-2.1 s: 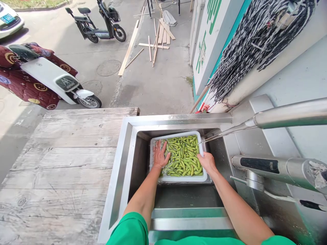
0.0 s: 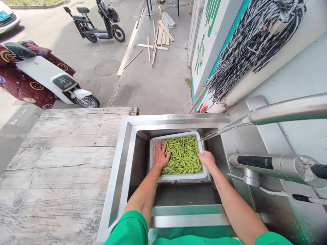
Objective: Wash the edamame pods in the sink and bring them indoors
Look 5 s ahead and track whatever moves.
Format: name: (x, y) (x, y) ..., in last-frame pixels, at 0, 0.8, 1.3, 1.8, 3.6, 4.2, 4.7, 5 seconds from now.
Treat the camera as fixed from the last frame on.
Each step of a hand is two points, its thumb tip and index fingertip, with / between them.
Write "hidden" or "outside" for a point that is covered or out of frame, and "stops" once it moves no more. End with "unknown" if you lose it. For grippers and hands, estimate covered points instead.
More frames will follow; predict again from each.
left hand: (170, 152)/(167, 142) (156, 168)/(159, 164) (159, 181)/(164, 174) unknown
right hand: (200, 154)/(200, 158) (201, 174)/(202, 170) (217, 194)/(212, 190) (223, 203)/(216, 201) (203, 169)/(202, 161) (187, 154)/(189, 144) (177, 155)/(177, 144) (177, 154)/(177, 143)

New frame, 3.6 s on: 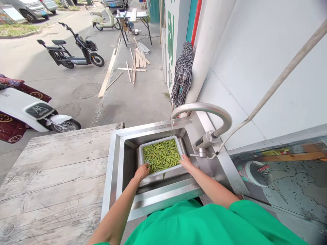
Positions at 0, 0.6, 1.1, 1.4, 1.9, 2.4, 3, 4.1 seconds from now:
left hand: (151, 167)/(149, 165) (143, 161)/(139, 157) (157, 155)/(157, 148) (157, 156)/(157, 149) (143, 157)/(143, 160) (144, 156)/(144, 158) (147, 153)/(147, 155) (153, 150)/(152, 152)
right hand: (180, 160)/(180, 155) (169, 153)/(169, 145) (161, 157)/(160, 147) (161, 156)/(160, 147) (165, 152)/(167, 142) (167, 151)/(168, 142) (170, 150)/(171, 141) (173, 148)/(174, 140)

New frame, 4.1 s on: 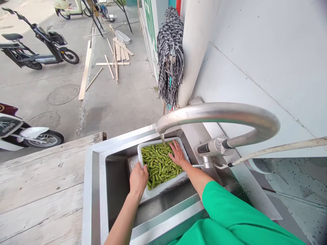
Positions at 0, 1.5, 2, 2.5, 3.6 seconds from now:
white plastic tray of edamame pods: (162, 164) (142, 184) (97, 214) (41, 244) outside
left hand: (145, 165)/(144, 166) (122, 194)/(120, 187) (49, 235)/(52, 221) outside outside
right hand: (170, 154)/(170, 144) (150, 168)/(150, 156) unknown

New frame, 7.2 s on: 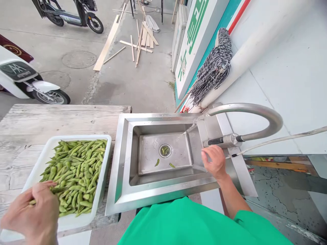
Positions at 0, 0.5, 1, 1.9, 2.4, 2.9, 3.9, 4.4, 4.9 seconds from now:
handful of edamame pods: hidden hidden hidden (165, 149) (156, 158) (154, 160) (150, 164) stops

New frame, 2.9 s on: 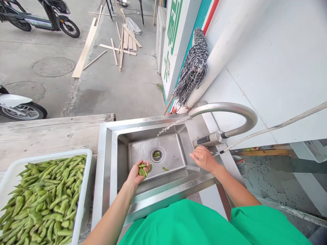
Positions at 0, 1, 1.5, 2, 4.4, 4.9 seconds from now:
handful of edamame pods: (144, 169) (139, 175) (138, 176) (137, 177) (129, 186) (130, 187)
right hand: (190, 155)/(193, 160) (202, 152)/(200, 153) stops

